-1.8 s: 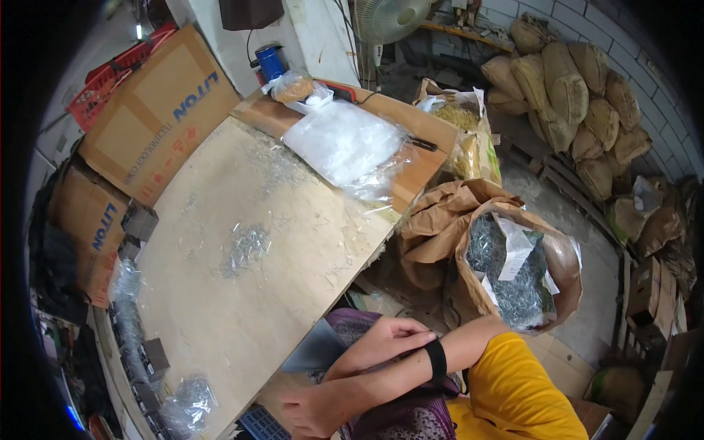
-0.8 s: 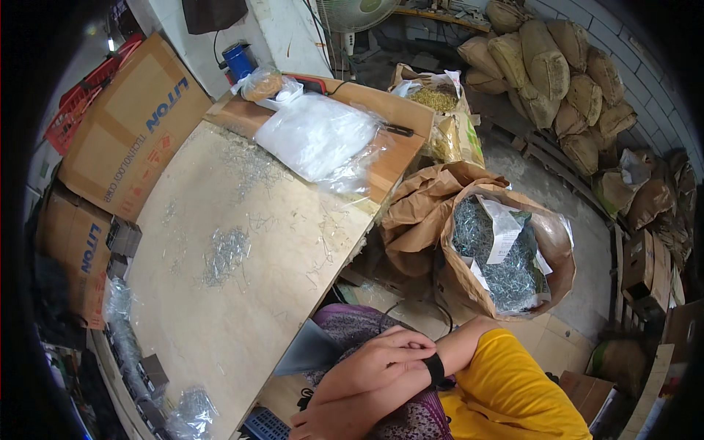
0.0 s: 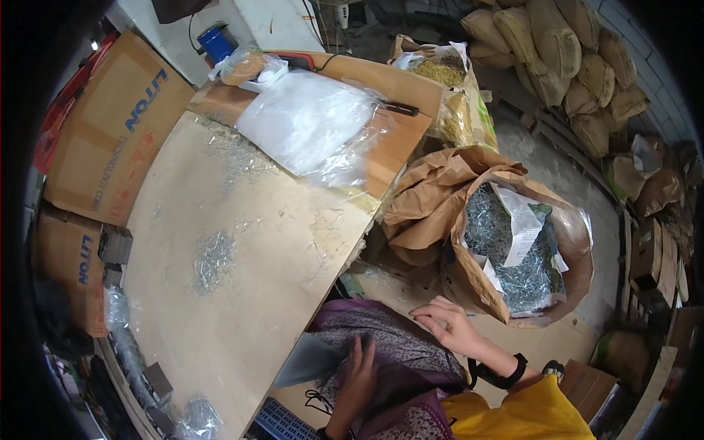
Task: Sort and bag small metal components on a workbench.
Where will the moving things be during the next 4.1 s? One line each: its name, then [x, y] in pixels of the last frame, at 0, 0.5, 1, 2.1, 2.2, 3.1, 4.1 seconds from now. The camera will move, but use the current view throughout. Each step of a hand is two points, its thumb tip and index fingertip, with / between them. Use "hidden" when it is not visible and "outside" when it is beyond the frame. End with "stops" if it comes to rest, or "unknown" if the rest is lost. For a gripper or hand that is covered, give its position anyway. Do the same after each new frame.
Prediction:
white woven sack sheet with blue print: [520, 223] [520, 223] [520, 223] [521, 226] [519, 223] [531, 268] [554, 259]
heap of silver metal pins: [521, 273] [521, 273] [521, 273] [508, 256] [508, 255] [555, 274] [632, 258]
left hand: [379, 369]/[375, 347] [364, 369]/[368, 358] [360, 369]/[360, 357] [267, 331]/[248, 315] [268, 330]/[249, 313] [272, 327]/[251, 313] [356, 308]/[331, 280]
right hand: [422, 322]/[415, 314] [541, 254]/[552, 238] [509, 263]/[533, 235] [507, 263]/[525, 244] [506, 259]/[526, 242] [603, 252]/[623, 237] [664, 226]/[682, 210]

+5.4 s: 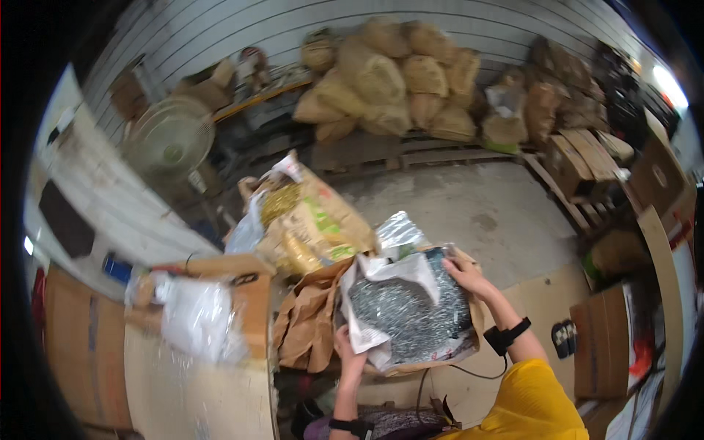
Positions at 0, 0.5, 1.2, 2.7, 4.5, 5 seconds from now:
white woven sack sheet with blue print: [391, 288] [382, 293] [385, 244] [341, 330] [112, 436] [158, 387]
heap of silver metal pins: [409, 316] [427, 290] [441, 211] [407, 315] [97, 405] [155, 380]
left hand: [373, 337]/[346, 323] [397, 321]/[364, 307] [424, 278]/[373, 269] [354, 336]/[345, 322] [132, 432]/[124, 431] [173, 425]/[157, 412]
right hand: [445, 262]/[448, 259] [327, 285]/[324, 277] [323, 254]/[323, 237] [432, 296]/[461, 256] [83, 376]/[62, 345] [162, 346]/[158, 338]

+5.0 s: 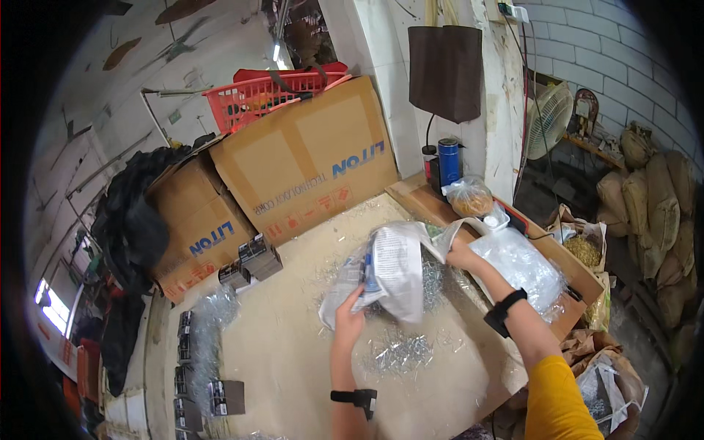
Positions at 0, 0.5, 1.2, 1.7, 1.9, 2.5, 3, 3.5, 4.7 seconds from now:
white woven sack sheet with blue print: [391, 273] [350, 286] [327, 315] [317, 286] [394, 293] [618, 223] [550, 240] hidden [549, 215]
left hand: [360, 310]/[360, 286] [329, 308]/[329, 286] [268, 294]/[276, 278] [376, 308]/[363, 288] [404, 320]/[390, 299] [473, 402]/[489, 374] [451, 403]/[475, 373] unknown
right hand: [436, 254]/[434, 244] [393, 254]/[383, 240] [317, 277]/[304, 266] [332, 339]/[330, 264] [381, 321]/[369, 274] [619, 243]/[627, 227] [549, 262]/[558, 244] [529, 303]/[531, 301] [523, 243]/[539, 228]

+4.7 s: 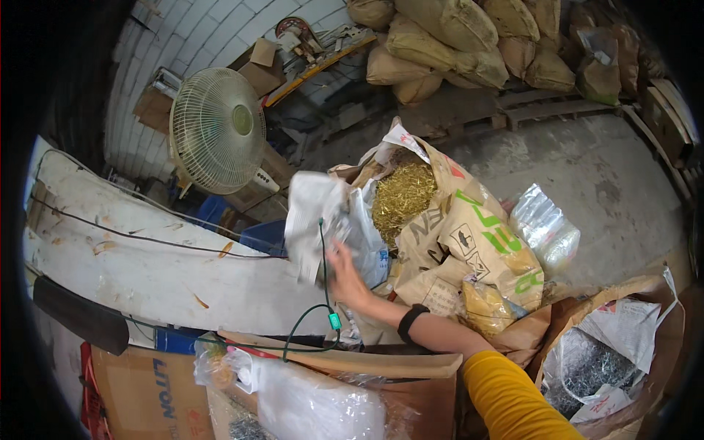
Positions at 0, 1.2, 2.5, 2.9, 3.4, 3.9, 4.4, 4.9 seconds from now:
white woven sack sheet with blue print: [317, 223] hidden hidden hidden hidden [345, 318] stops
heap of silver metal pins: [244, 429] [244, 429] outside outside stops
red-handled magnetic pickup stick: hidden hidden hidden hidden hidden [399, 292] [408, 292] [359, 260]
right hand: [332, 280]/[324, 251] [405, 244]/[405, 244] [282, 439]/[252, 431] [244, 274]/[251, 263] [370, 211]/[371, 212] [367, 267]/[363, 262] [415, 281]/[415, 275] [358, 252]/[362, 255]

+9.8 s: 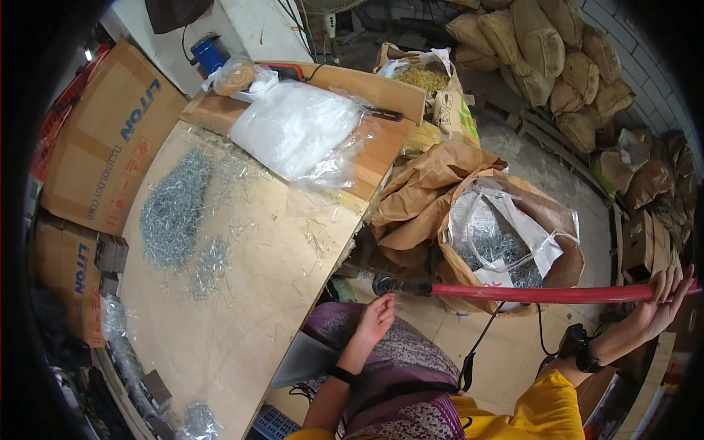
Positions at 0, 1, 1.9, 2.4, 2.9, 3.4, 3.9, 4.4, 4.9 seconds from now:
red-handled magnetic pickup stick: [533, 295] [405, 247] [405, 278] [417, 283] [455, 308] [459, 314] [443, 321] [431, 318] [446, 319]
left hand: [384, 295]/[391, 297] [380, 354]/[387, 362] [380, 352]/[388, 359] [379, 355]/[386, 362] [382, 350]/[388, 357] [380, 348]/[385, 355] [378, 348]/[384, 355] [366, 349]/[374, 355] [353, 336]/[362, 346]
right hand: [684, 282]/[687, 264] [375, 250]/[383, 254] [378, 278]/[388, 277] [400, 294]/[408, 289] [443, 300]/[444, 296] [447, 321]/[452, 316] [422, 314]/[422, 310] [418, 310]/[417, 307] [433, 319]/[433, 313]

